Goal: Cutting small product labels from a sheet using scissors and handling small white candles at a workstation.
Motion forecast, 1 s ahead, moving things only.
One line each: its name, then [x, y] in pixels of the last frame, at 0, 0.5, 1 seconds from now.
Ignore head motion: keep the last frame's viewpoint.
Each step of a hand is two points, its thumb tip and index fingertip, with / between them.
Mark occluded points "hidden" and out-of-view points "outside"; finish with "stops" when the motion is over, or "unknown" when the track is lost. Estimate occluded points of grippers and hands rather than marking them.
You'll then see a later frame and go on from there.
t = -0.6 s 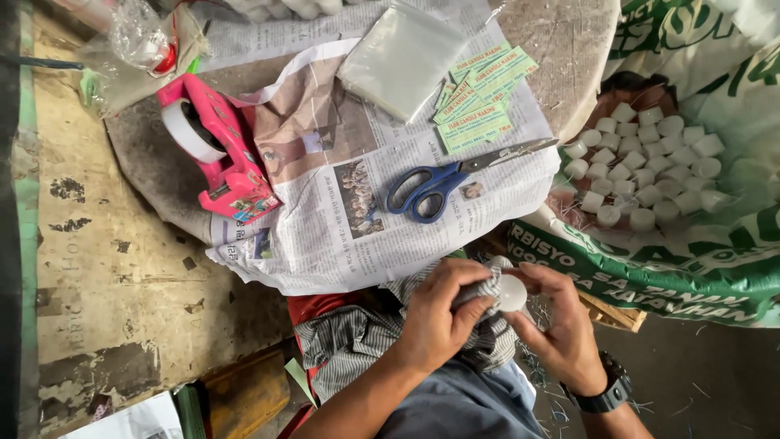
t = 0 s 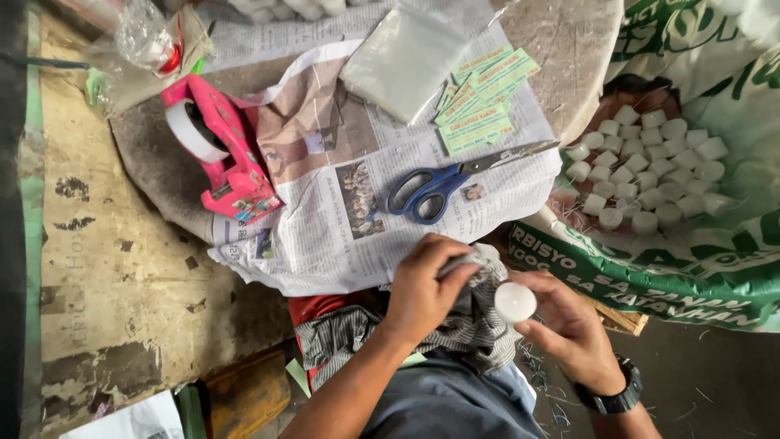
small white candle: [514, 302] [497, 285] [483, 291]
left hand: [483, 273]/[473, 259] [482, 276]/[478, 261] [457, 276]/[460, 257]
right hand: [514, 317]/[513, 271] [501, 304]/[508, 270] [489, 304]/[488, 269]

